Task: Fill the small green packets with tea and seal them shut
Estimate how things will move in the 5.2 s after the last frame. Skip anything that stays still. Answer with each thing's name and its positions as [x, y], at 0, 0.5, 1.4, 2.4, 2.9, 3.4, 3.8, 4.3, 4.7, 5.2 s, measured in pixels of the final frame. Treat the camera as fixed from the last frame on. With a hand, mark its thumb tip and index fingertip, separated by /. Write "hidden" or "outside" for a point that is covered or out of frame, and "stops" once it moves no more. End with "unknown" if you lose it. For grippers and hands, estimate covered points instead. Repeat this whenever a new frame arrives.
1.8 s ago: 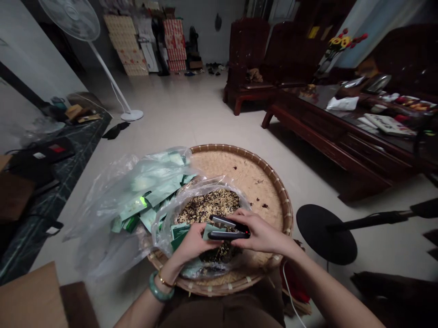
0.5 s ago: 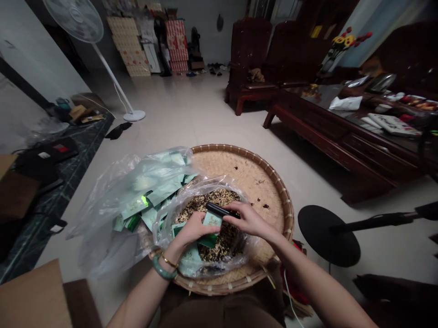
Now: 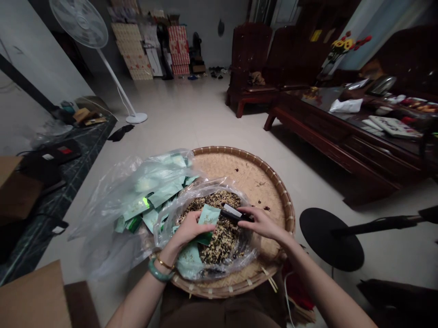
black handheld heat sealer: [243, 218] [254, 231] [254, 231] [242, 226] [251, 230] [254, 235] [253, 239] [254, 232] stops
small green tea packet: [207, 222] [210, 232] [146, 223] [133, 213] stops
small green tea packet: hidden hidden hidden hidden hidden hidden hidden [189, 221] [207, 238] [213, 230]
stack of empty green packets: [188, 255] [188, 255] [188, 255] [187, 240] [191, 221] [194, 227] [191, 223] [185, 221] stops
left hand: [218, 228]/[216, 223] [217, 219]/[216, 219] [141, 204]/[138, 207] [183, 228]/[181, 226] [178, 222]/[171, 208] [193, 230]/[193, 217] [191, 226]/[186, 214] [192, 230]/[188, 233] [212, 231]/[204, 231] [206, 234]/[208, 233]
right hand: [236, 221]/[232, 211] [210, 215]/[215, 221] [222, 212]/[219, 208] [241, 229]/[238, 211] [249, 231]/[245, 218] [263, 237]/[250, 219] [238, 230]/[234, 216] [203, 226]/[199, 219] [213, 222]/[207, 218] [219, 236]/[217, 236]

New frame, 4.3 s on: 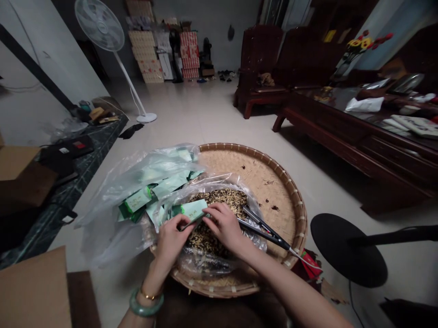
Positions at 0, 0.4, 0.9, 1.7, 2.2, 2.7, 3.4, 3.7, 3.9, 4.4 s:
small green tea packet: [192, 213] [209, 231] [216, 224] [217, 222] [215, 228] [213, 220] [213, 219] [221, 234] [210, 218] [206, 221]
left hand: [194, 223]/[190, 225] [215, 224]/[206, 224] [209, 228]/[211, 227] [212, 230]/[212, 207] [209, 234]/[213, 219] [209, 228]/[213, 209] [209, 221]/[205, 205] [213, 223]/[210, 208] [215, 224]/[205, 204] [206, 223]/[208, 206]
right hand: [206, 218]/[202, 211] [217, 215]/[210, 210] [222, 229]/[220, 229] [224, 222]/[221, 234] [221, 225]/[213, 234] [213, 214]/[206, 220] [211, 197]/[205, 202] [216, 215]/[214, 213] [213, 203]/[211, 202] [209, 212]/[218, 218]

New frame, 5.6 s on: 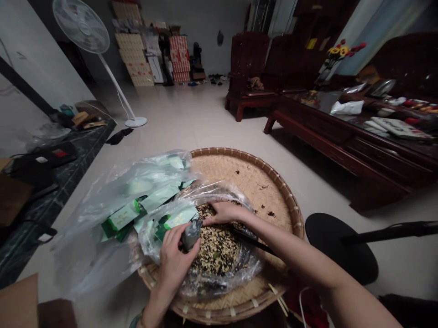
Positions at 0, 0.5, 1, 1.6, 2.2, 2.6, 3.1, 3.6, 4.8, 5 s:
small green tea packet: [192, 233] [190, 236] [191, 235] [199, 237] [201, 239] [202, 235] [199, 239] [201, 249] [199, 255] [199, 255]
left hand: [196, 236]/[192, 226] [194, 238]/[190, 227] [195, 237]/[192, 226] [202, 238]/[198, 224] [204, 240]/[202, 222] [206, 235]/[203, 221] [205, 244]/[199, 222] [207, 252]/[204, 240] [204, 259]/[198, 248] [200, 261]/[199, 246]
right hand: [203, 228]/[203, 207] [208, 230]/[201, 211] [216, 206]/[214, 208] [234, 200]/[230, 206] [229, 202]/[215, 206] [221, 205]/[202, 210] [207, 238]/[200, 229] [217, 225]/[211, 204] [209, 256]/[207, 256] [212, 252]/[206, 255]

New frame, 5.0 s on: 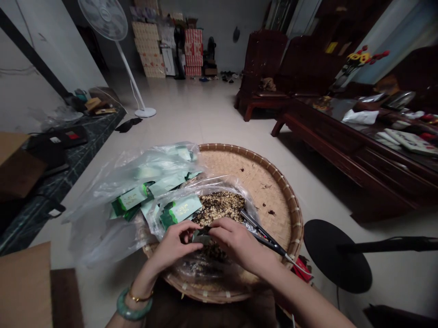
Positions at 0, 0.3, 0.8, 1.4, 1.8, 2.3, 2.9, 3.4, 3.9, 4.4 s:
small green tea packet: [201, 239] [203, 240] [207, 238] [215, 235] [214, 218] [210, 232] [213, 235] stops
left hand: [202, 244]/[201, 232] [205, 244]/[200, 238] [204, 233]/[202, 234] [214, 227]/[208, 218] [220, 244]/[220, 225] [214, 219]/[214, 217] [219, 227]/[217, 221] [214, 237]/[220, 231] [220, 246]/[215, 240] [215, 243]/[216, 239]
right hand: [214, 237]/[208, 239] [212, 245]/[213, 246] [215, 237]/[218, 238] [220, 216]/[225, 219] [226, 205]/[231, 209] [215, 218]/[220, 217] [215, 219]/[219, 220] [218, 251]/[214, 233] [219, 233]/[219, 228] [218, 236]/[217, 232]

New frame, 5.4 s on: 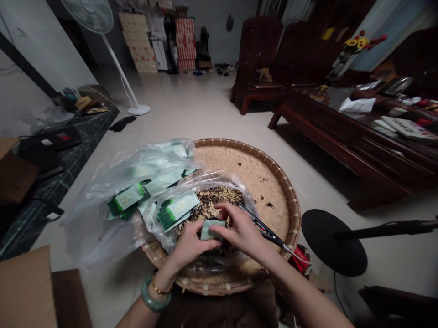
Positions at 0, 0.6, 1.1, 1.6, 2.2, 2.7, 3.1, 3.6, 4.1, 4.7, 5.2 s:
black handheld heat sealer: [263, 229] [263, 229] [254, 226] [240, 223] [234, 213] [244, 211] [237, 215] [250, 218] [255, 223] stops
small green tea packet: [212, 231] [213, 238] [207, 225] [215, 238] [212, 231] [212, 225] [211, 229] [210, 224] [212, 243] [215, 235] [128, 202]
left hand: [218, 241]/[215, 234] [224, 232]/[221, 226] [218, 222]/[215, 217] [225, 236]/[223, 226] [225, 228]/[219, 222] [225, 226]/[220, 221] [225, 227]/[220, 221] [221, 226]/[218, 215] [216, 216]/[214, 222] [211, 218]/[212, 219] [187, 211]/[185, 201]
right hand: [212, 225]/[213, 217] [214, 216]/[214, 218] [250, 229]/[248, 212] [234, 231]/[228, 214] [225, 216]/[221, 210] [233, 212]/[226, 210] [228, 218]/[222, 214] [241, 221]/[239, 208] [216, 221]/[220, 229] [221, 214]/[224, 212] [219, 214]/[219, 213]

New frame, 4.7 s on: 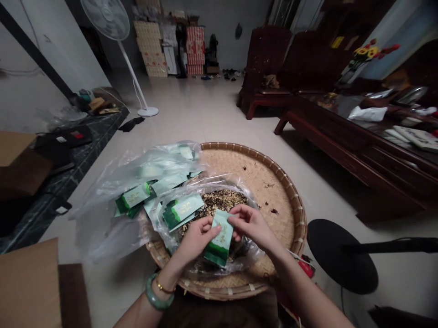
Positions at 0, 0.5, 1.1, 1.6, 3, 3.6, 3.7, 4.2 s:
small green tea packet: [219, 238] [137, 200] stops
small green tea packet: hidden [190, 204] [203, 222] [210, 230] [223, 225] [217, 226] [217, 228] [196, 219]
left hand: [218, 221]/[217, 222] [193, 212]/[192, 202] [208, 221]/[203, 219] [216, 226]/[212, 220] [207, 228]/[208, 225] [211, 237]/[214, 216] [211, 236]/[219, 218] [198, 226]/[195, 211]
right hand: [227, 217]/[230, 216] [225, 216]/[224, 216] [219, 218]/[216, 201] [223, 218]/[219, 217] [232, 227]/[226, 228] [223, 224]/[212, 231] [217, 228]/[208, 232] [210, 217]/[209, 197]

